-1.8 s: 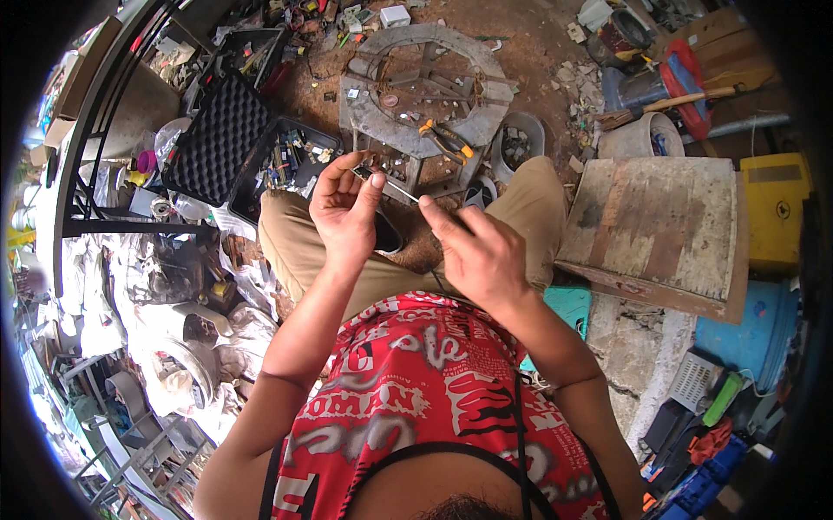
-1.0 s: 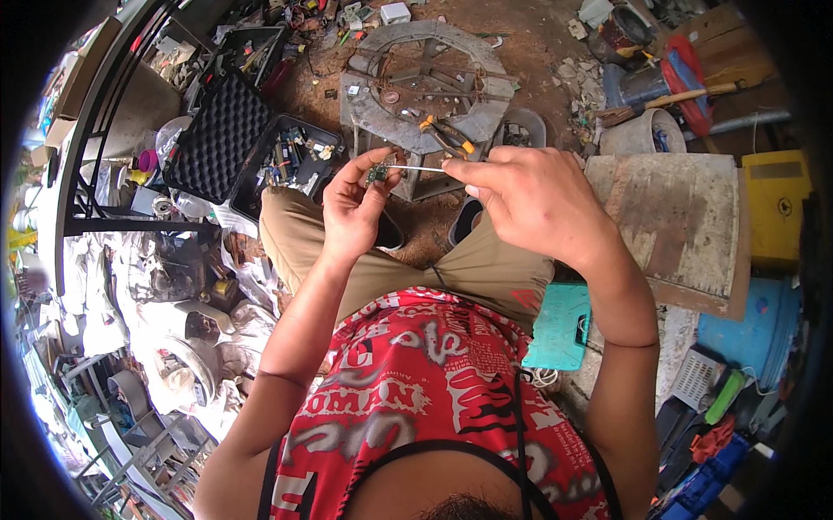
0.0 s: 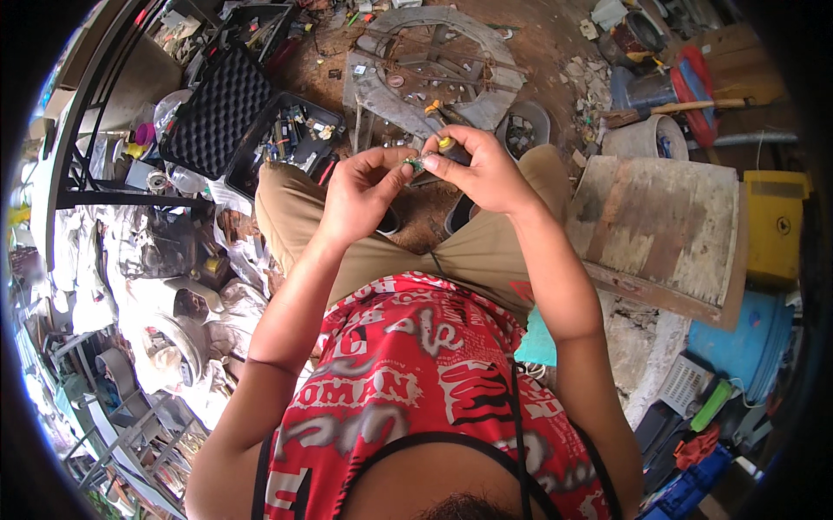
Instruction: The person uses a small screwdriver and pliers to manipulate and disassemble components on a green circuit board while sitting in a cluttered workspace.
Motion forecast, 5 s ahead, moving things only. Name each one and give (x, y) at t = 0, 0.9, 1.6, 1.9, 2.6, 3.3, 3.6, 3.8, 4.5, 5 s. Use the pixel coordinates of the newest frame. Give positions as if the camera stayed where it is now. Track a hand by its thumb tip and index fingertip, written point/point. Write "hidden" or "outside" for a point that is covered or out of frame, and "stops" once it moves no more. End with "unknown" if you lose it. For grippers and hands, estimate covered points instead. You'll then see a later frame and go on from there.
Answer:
yellow and black screwdriver: (444, 144) (489, 117) (519, 108) (518, 100) (481, 85) (481, 85) (480, 84) (495, 58) (426, 91) (418, 84)
small green circuit board: (414, 164) (379, 171) (375, 157) (390, 157) (457, 133) hidden hidden hidden hidden hidden
small green circuit board with metal connector: hidden (359, 70) (359, 70) (359, 70) (359, 70) (341, 74) (352, 73) (341, 77) (406, 100) (402, 101)
left hand: (407, 170)/(413, 159) (375, 169)/(378, 158) (370, 158)/(371, 147) (385, 156)/(385, 146) (436, 134)/(433, 117) (346, 78)/(341, 68) (358, 77)/(355, 67) (351, 80)/(343, 72) (406, 111)/(408, 91) (407, 110)/(408, 94)
right hand: (425, 162)/(427, 155) (475, 94)/(476, 96) (520, 112)/(523, 101) (513, 102)/(517, 87) (463, 127)/(459, 124) (508, 110)/(509, 85) (478, 99)/(476, 83) (490, 72)/(493, 60) (415, 103)/(417, 108) (412, 99)/(412, 105)

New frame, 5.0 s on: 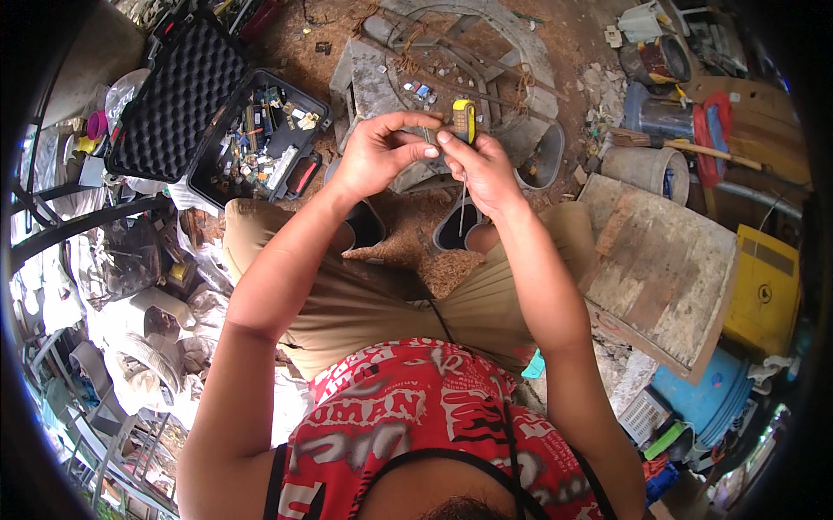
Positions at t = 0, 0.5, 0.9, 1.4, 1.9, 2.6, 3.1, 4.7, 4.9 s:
yellow and black screwdriver: (463, 131) (503, 96) (466, 95) (452, 95) (447, 96) (443, 93) (435, 86) (440, 96) (437, 104)
orange and black pliers: (465, 149) (465, 149) (465, 149) hidden hidden hidden hidden (517, 101) (572, 80)
small green circuit board with metal connector: (428, 136) (396, 134) stops
left hand: (433, 150)/(437, 125) (420, 138)/(419, 126) (412, 143)/(408, 133) (414, 143)/(408, 133) (414, 142)/(407, 132) (414, 142)/(406, 131) (416, 138)/(404, 131) stops
right hand: (443, 135)/(439, 140) (489, 106)/(507, 76) (451, 110)/(494, 59) (438, 114)/(469, 61) (442, 113)/(460, 59) (439, 111)/(460, 51) (430, 108)/(455, 43) (515, 149)/(563, 72) (539, 133)/(587, 66)

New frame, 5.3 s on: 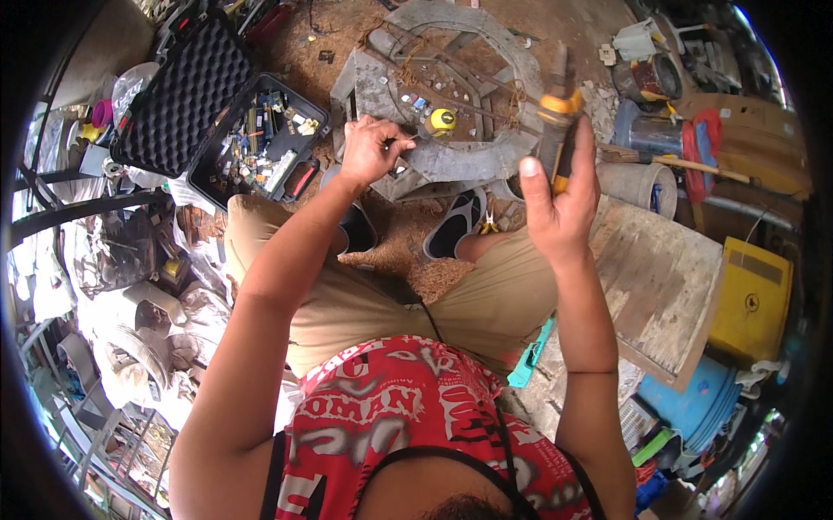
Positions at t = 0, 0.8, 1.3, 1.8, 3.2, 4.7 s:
yellow and black screwdriver: (436, 123) (466, 277) (486, 335) (475, 340) (472, 326) (465, 310)
orange and black pliers: (557, 126) (458, 161) stops
small green circuit board with metal connector: (396, 144) (402, 186) (381, 285) (381, 290) (385, 275) (391, 267)
left hand: (414, 146)/(401, 143) (394, 191)/(397, 183) (381, 285)/(387, 276) (373, 284)/(378, 286) (377, 286)/(379, 250) (398, 281)/(403, 246)
right hand: (515, 164)/(558, 115) (491, 304)/(491, 226) (499, 348)/(497, 318) (481, 351)/(478, 328) (486, 341)/(481, 322) (499, 338)/(484, 317)

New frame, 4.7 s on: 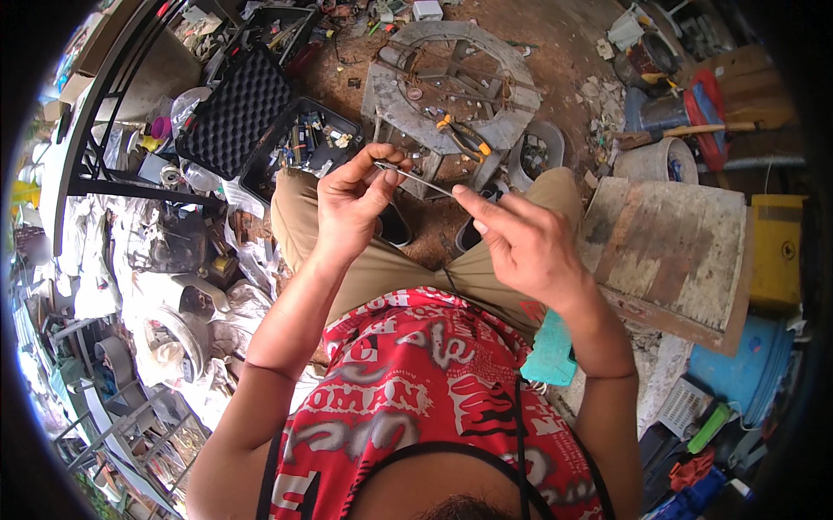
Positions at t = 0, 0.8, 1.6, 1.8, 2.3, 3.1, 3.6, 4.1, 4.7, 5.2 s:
yellow and black screwdriver: (446, 192) (450, 194) (451, 199) (452, 197) (452, 198) (455, 187) (486, 189) (511, 132) (459, 106) (459, 106)
orange and black pliers: (458, 133) (458, 133) (458, 133) (458, 133) (458, 133) (458, 133) (458, 133) (458, 133) (449, 126) (476, 145)
small green circuit board with metal connector: (387, 166) (381, 165) (372, 161) (373, 160) (380, 162) (371, 157) (343, 137) (362, 173) (368, 160) (369, 161)
left hand: (392, 176)/(395, 152) (380, 174)/(376, 137) (362, 168)/(367, 134) (372, 172)/(367, 138) (383, 172)/(379, 147) (367, 165)/(364, 143) (334, 148)/(336, 129) (353, 176)/(357, 154) (347, 162)/(366, 144) (350, 163)/(366, 140)
right hand: (487, 228)/(462, 193) (484, 231)/(463, 195) (484, 235)/(463, 199) (482, 235)/(463, 197) (481, 235)/(460, 198) (480, 224)/(459, 190) (490, 202)/(483, 169) (516, 139)/(511, 124) (453, 144)/(454, 123) (482, 161)/(472, 164)

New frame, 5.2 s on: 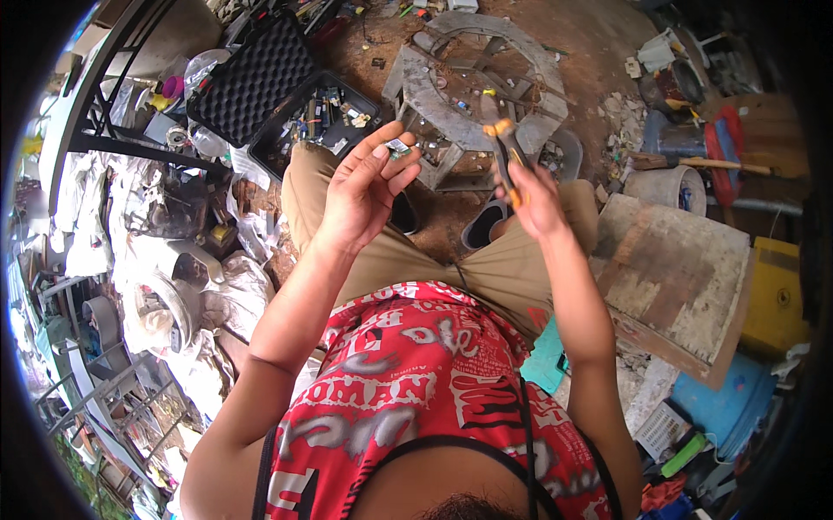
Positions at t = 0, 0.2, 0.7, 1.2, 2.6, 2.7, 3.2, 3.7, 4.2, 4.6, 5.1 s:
orange and black pliers: (505, 147) (501, 193) (478, 203) (475, 219) (486, 206) (488, 202) (491, 201) (500, 199) (499, 218) (475, 225) (472, 227)
small green circuit board with metal connector: (397, 149) (413, 151) (416, 165) (421, 170) (409, 162) (413, 164) (419, 175) (413, 168) (412, 165) (401, 168) (408, 175)
left hand: (378, 149)/(396, 127) (397, 153)/(409, 127) (410, 170)/(415, 135) (422, 176)/(429, 152) (418, 178)/(402, 144) (421, 181)/(406, 148) (429, 188)/(413, 164) (416, 185)/(413, 143) (416, 188)/(410, 145) (409, 173)/(400, 147) (399, 178)/(410, 159)
right hand: (509, 164)/(498, 165) (494, 231)/(486, 218) (502, 234)/(494, 200) (490, 236)/(484, 232) (503, 244)/(504, 219) (504, 241)/(504, 215) (512, 235)/(507, 211) (522, 223)/(510, 199) (519, 251)/(503, 220) (495, 259)/(484, 227) (497, 259)/(484, 231)

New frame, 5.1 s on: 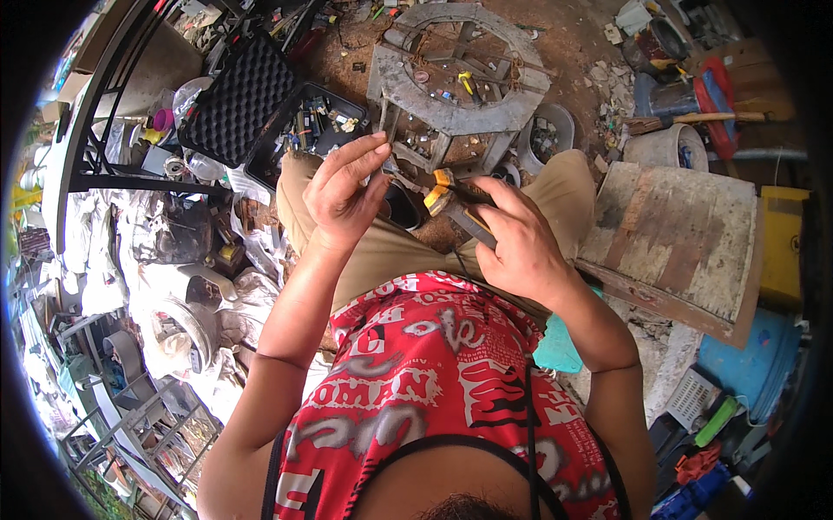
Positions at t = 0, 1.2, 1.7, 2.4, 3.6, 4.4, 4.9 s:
orange and black pliers: (453, 201) (487, 194) (508, 188) (477, 224) (483, 198) (494, 185) (504, 187)
small green circuit board with metal connector: (388, 162) (417, 203) (408, 157) (419, 156) (426, 154) (434, 161) (437, 150)
left hand: (380, 168)/(385, 147) (406, 184)/(408, 195) (394, 148)/(398, 149) (420, 144)/(411, 145) (423, 143)/(414, 141) (425, 143)/(426, 162) (433, 147)/(433, 145)
right hand: (491, 236)/(473, 209) (529, 202)/(522, 192) (527, 229)/(526, 205) (514, 274)/(485, 241) (487, 227)/(501, 228) (522, 204)/(524, 200) (517, 222)/(510, 214)

